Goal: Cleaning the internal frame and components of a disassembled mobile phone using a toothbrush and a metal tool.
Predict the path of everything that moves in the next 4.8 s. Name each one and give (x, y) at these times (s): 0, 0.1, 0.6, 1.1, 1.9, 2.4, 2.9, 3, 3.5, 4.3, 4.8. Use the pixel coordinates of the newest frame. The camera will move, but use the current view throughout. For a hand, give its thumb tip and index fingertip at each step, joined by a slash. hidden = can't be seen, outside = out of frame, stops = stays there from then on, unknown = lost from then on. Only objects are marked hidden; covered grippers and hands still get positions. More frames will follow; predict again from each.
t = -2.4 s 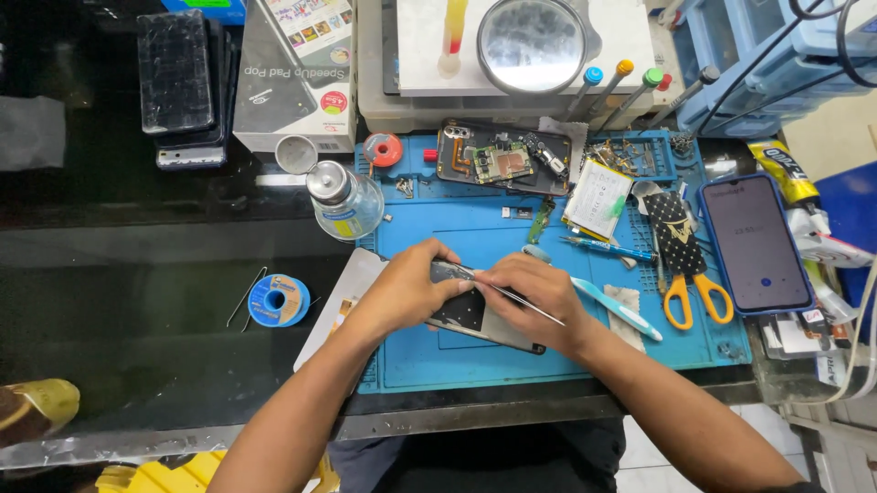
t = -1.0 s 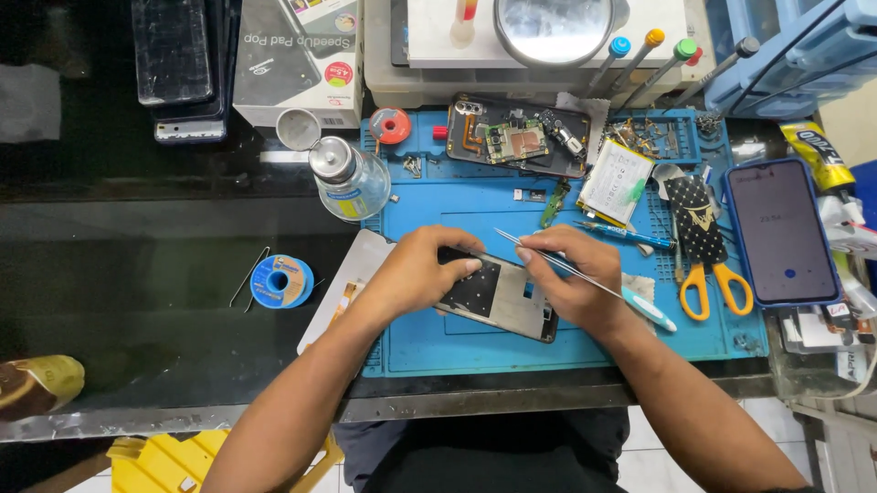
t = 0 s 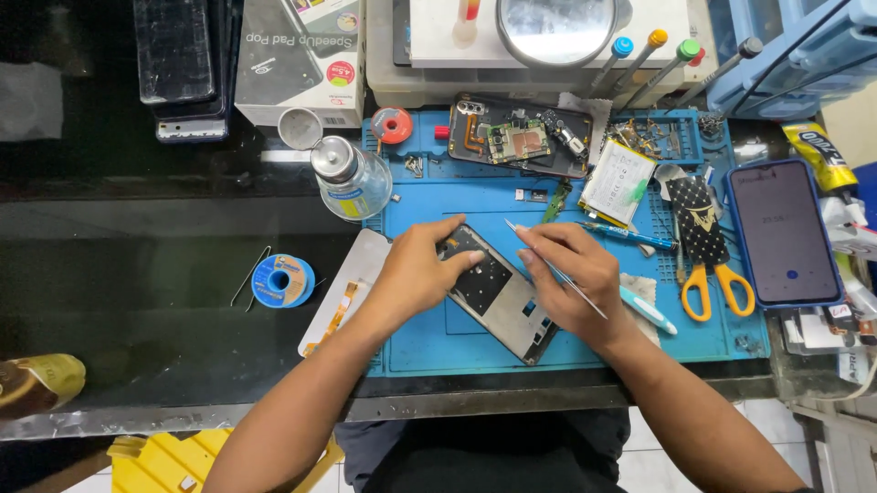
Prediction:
thin metal scraping tool: (558, 271) (563, 277) (537, 289) (531, 287) (529, 290) (531, 279) (532, 284) stops
left hand: (475, 250)/(462, 214) (478, 261)/(453, 220) (480, 262)/(457, 235) stops
right hand: (522, 247)/(518, 227) (522, 254)/(521, 237) (505, 269)/(503, 266) (497, 264)/(498, 264) (494, 260)/(499, 267) stops

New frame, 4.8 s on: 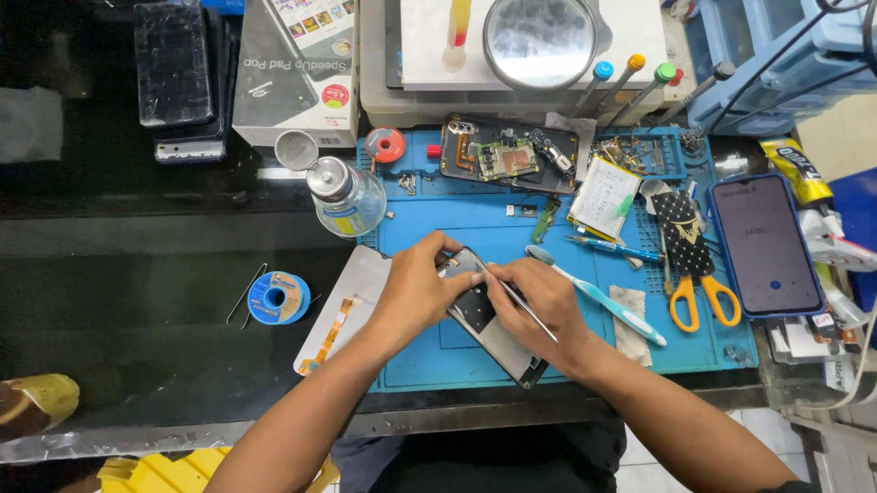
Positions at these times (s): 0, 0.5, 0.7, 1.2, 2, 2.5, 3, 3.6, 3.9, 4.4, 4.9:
thin metal scraping tool: (519, 301) (517, 291) (515, 294) (520, 283) (534, 280) (543, 271) (547, 267) (541, 272) (538, 275) (528, 275) (529, 274)
right hand: (485, 271)/(490, 275) (486, 266)/(490, 271) (481, 266)/(485, 270) (483, 261)/(481, 260) (491, 259)/(493, 252) (503, 251)/(506, 241) (507, 244)/(511, 237) (498, 248)/(504, 245) (495, 249)/(500, 248) (486, 252)/(487, 247) (486, 251)/(488, 248)

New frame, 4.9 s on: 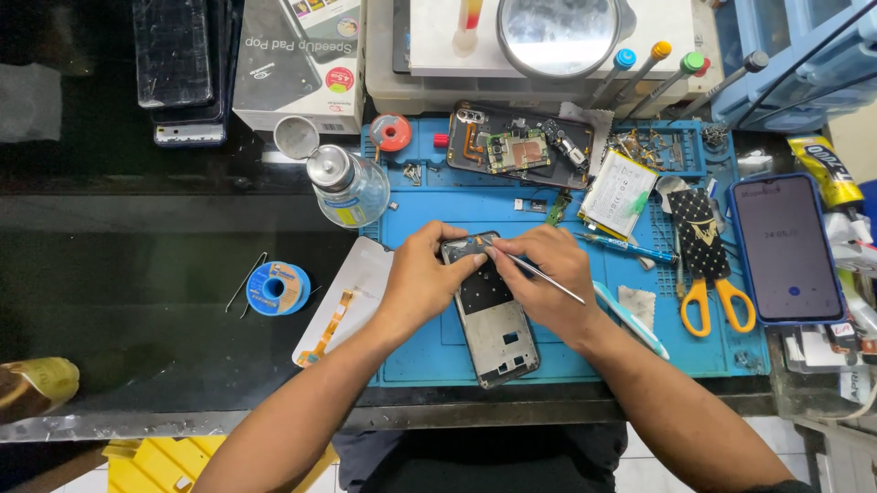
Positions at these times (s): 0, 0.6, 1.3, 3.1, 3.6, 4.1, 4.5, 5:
thin metal scraping tool: (536, 273) (545, 258) (576, 256) hidden hidden hidden (643, 229) (566, 275)
round magnifying lens: (558, 30) (558, 30) (558, 30) outside outside outside hidden hidden
right hand: (492, 247)/(493, 245) (499, 241)/(503, 238) (528, 232)/(526, 227) outside unknown

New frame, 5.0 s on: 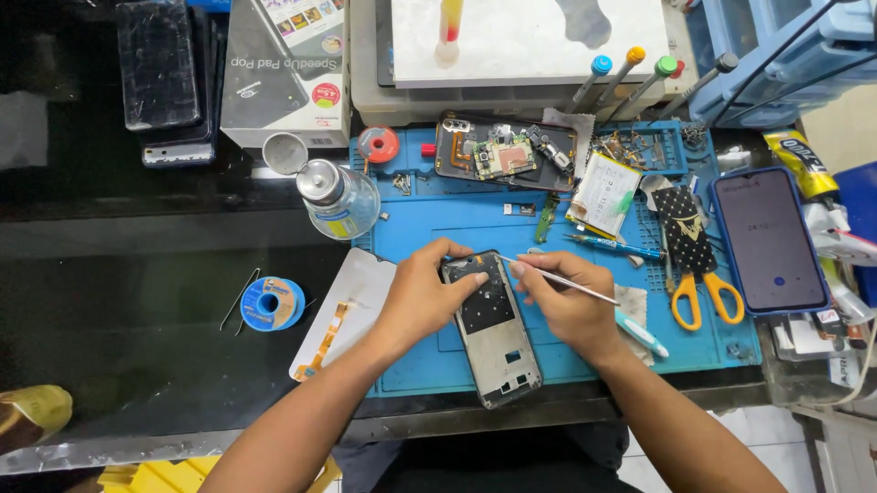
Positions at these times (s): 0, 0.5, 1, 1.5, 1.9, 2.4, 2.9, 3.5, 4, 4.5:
thin metal scraping tool: (559, 279) (549, 282) (543, 281) (552, 286) (543, 287) (553, 284) (539, 288) (541, 281) stops
right hand: (517, 270)/(520, 261) (508, 269)/(511, 259) (503, 263)/(508, 257) (516, 260)/(521, 259) (505, 265)/(504, 264) (510, 264)/(512, 262) (503, 264)/(503, 264) stops

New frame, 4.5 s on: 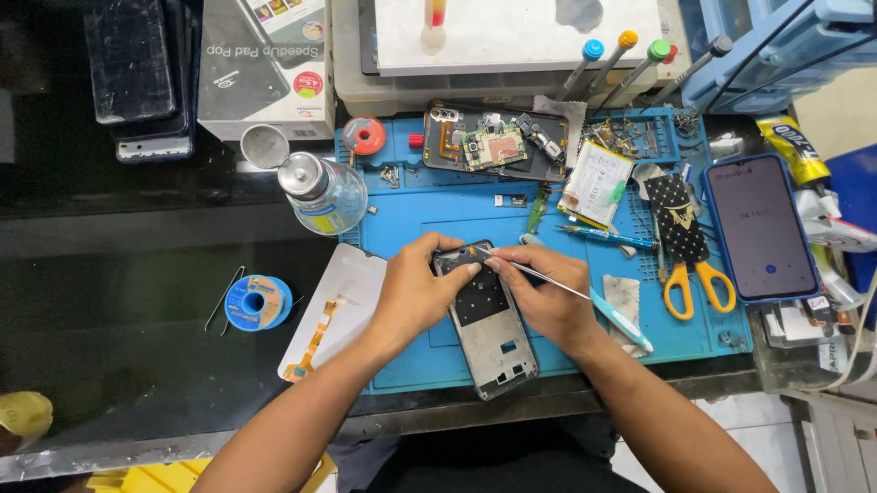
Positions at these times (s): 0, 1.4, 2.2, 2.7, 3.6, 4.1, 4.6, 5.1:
thin metal scraping tool: (534, 274) (538, 269) (543, 269) (547, 271) (536, 297) (531, 297) (534, 307) (534, 314)
right hand: (491, 256)/(493, 254) (496, 250)/(497, 248) (500, 247)/(501, 248) (504, 245)/(508, 248) (503, 261)/(500, 265) (502, 260)/(504, 270) (503, 264)/(508, 275) (505, 269)/(509, 281)

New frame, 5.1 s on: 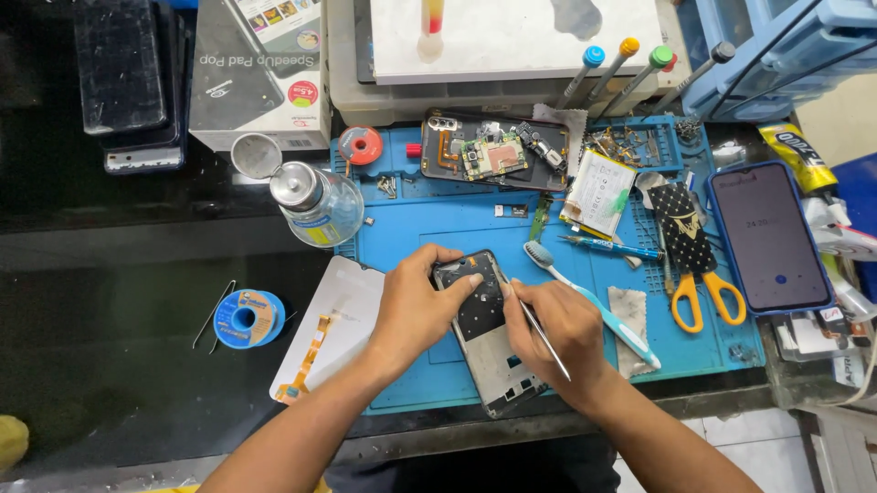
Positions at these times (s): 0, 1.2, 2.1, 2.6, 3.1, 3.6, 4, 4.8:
thin metal scraping tool: (539, 330) (547, 317) (541, 305) (539, 318) (541, 318) (543, 324) (544, 341) (539, 338)
right hand: (507, 282)/(512, 295) (508, 277)/(513, 288) (501, 269)/(507, 274) (503, 272)/(504, 279) (503, 273)/(505, 281) (503, 280)/(509, 288) (509, 287)/(514, 299) (511, 286)/(514, 298)

